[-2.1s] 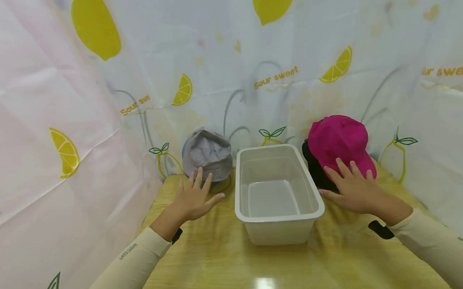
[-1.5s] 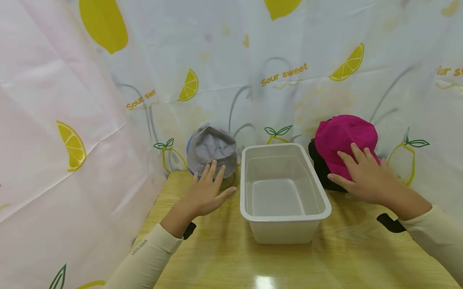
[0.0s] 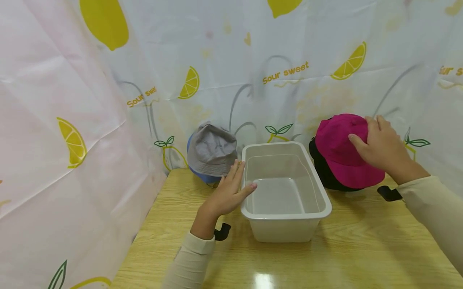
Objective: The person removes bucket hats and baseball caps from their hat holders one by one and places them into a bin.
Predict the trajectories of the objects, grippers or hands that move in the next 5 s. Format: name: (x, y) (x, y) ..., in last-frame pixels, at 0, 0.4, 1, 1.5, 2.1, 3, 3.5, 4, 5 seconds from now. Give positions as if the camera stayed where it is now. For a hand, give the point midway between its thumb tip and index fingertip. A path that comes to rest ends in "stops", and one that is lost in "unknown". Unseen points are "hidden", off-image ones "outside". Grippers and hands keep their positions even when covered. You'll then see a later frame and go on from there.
magenta baseball cap: (344, 150) (344, 150) (344, 150) (343, 150) (343, 149) (345, 136) (337, 127) (320, 126) (281, 140)
right hand: (357, 125) (355, 123) (353, 120) (349, 124) (353, 115) (360, 99) (356, 88) (338, 85) (290, 101)

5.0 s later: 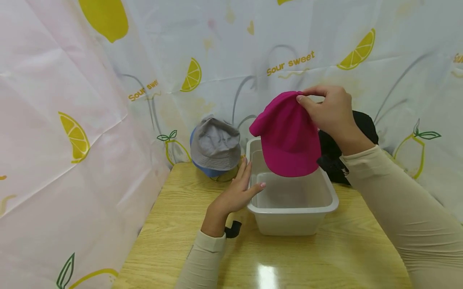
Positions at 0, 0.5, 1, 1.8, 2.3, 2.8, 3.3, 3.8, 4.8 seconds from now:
magenta baseball cap: (287, 134) (280, 145) (282, 153) (279, 163) (280, 170) (279, 176) (279, 183) stops
right hand: (296, 93) (286, 107) (288, 120) (285, 136) (285, 145) (281, 153) (269, 166) (270, 180) (270, 164)

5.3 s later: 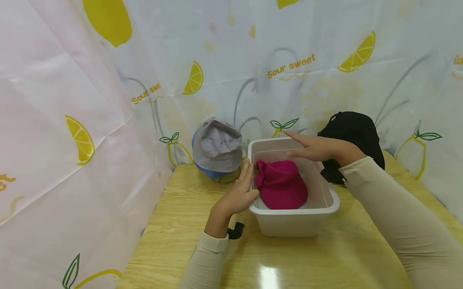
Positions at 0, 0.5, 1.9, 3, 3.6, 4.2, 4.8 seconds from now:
plain black cap: (354, 135) (354, 135) (354, 135) (350, 145) (351, 147) stops
right hand: (281, 143) (308, 124) (368, 124) (356, 127) (358, 126) (361, 129) (365, 124)

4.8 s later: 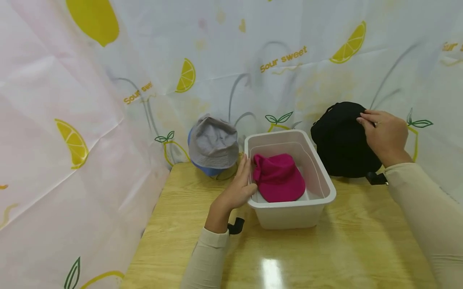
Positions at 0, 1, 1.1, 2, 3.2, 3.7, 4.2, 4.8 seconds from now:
plain black cap: (344, 140) (344, 139) (343, 139) (349, 125) (338, 113) (328, 117) (306, 124) (290, 132)
right hand: (358, 115) (360, 112) (361, 110) (370, 89) (369, 70) (350, 75) (331, 82) (311, 92)

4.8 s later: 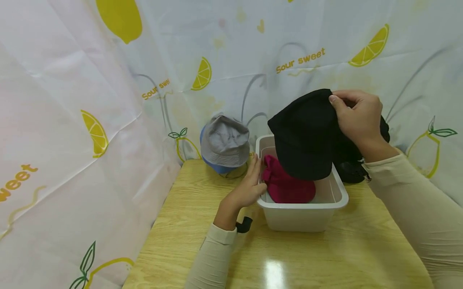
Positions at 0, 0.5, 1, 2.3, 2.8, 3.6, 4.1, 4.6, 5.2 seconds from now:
plain black cap: (304, 134) (298, 147) (295, 156) (288, 173) (288, 177) (290, 180) stops
right hand: (328, 94) (319, 108) (312, 121) (294, 149) (289, 158) (289, 169) (289, 166) (290, 151) (313, 127)

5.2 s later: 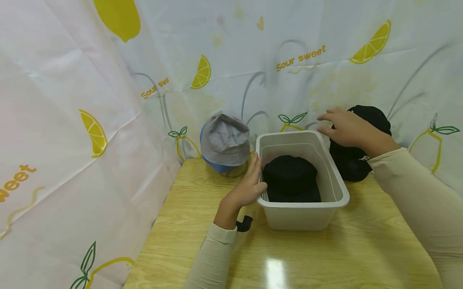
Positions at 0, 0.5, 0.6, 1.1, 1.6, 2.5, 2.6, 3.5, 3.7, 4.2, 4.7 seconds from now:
black cap with white logo: (356, 151) (356, 151) (356, 151) (356, 139) (356, 140) (363, 141) (363, 140) (367, 132) (366, 130) (368, 127) (368, 122)
right hand: (314, 126) (350, 113) (360, 111) (379, 120) (377, 123) (384, 115) (384, 114) (393, 97) (396, 93) (401, 83) (400, 76)

